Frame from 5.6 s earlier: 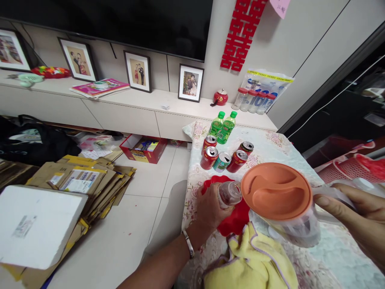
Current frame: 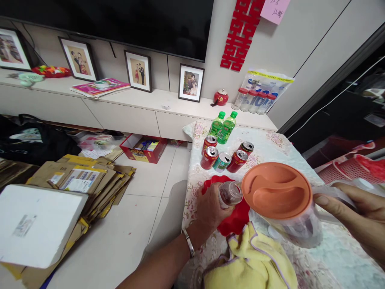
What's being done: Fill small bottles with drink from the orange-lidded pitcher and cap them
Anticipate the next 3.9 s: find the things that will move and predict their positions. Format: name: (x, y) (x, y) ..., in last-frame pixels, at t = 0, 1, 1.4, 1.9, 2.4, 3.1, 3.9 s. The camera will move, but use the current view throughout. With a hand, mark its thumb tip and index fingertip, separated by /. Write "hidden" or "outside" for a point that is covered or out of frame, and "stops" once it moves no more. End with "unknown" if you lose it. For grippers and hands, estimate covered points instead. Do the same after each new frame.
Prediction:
right hand: (311, 198)/(319, 204) (314, 198)/(325, 206) (314, 199)/(321, 203) (312, 198)/(323, 205) (312, 200)/(319, 203) (310, 198)/(312, 199) (313, 198)/(313, 196)

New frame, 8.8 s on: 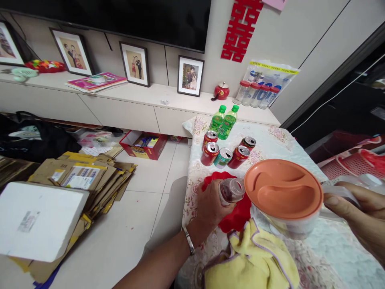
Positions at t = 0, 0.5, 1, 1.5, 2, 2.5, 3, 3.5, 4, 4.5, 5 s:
clear pitcher with orange lid: (286, 198) (287, 192) (289, 194) (288, 190) (297, 177) stops
white bottle cap: (275, 230) (275, 230) (275, 230) (275, 230) (275, 230) (275, 230) (275, 230) (277, 229) (263, 207) (254, 193) (244, 190)
right hand: (316, 194)/(325, 203) (314, 192)/(327, 203) (317, 191)/(313, 190) (316, 190)/(313, 192) (328, 181)/(326, 197) (319, 180)/(314, 175) (321, 203)/(316, 199) (275, 230)/(276, 225) (262, 211)/(264, 198) (252, 195)/(251, 183) (246, 193)/(242, 178)

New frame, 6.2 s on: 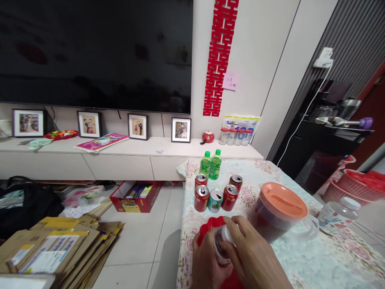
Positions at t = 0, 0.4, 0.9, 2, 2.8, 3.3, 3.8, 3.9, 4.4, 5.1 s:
right hand: (232, 239)/(221, 224) (230, 235)/(230, 235) (239, 244)/(219, 226) (234, 239)/(223, 225) (233, 243)/(222, 245) (235, 240)/(225, 241) (235, 240)/(225, 241) (235, 240)/(225, 240) (230, 236)/(225, 241) (230, 236)/(226, 241)

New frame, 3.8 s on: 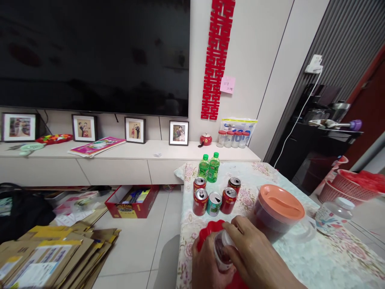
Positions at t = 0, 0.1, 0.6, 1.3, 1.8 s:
left hand: (229, 250)/(223, 234) (227, 255)/(224, 234) stops

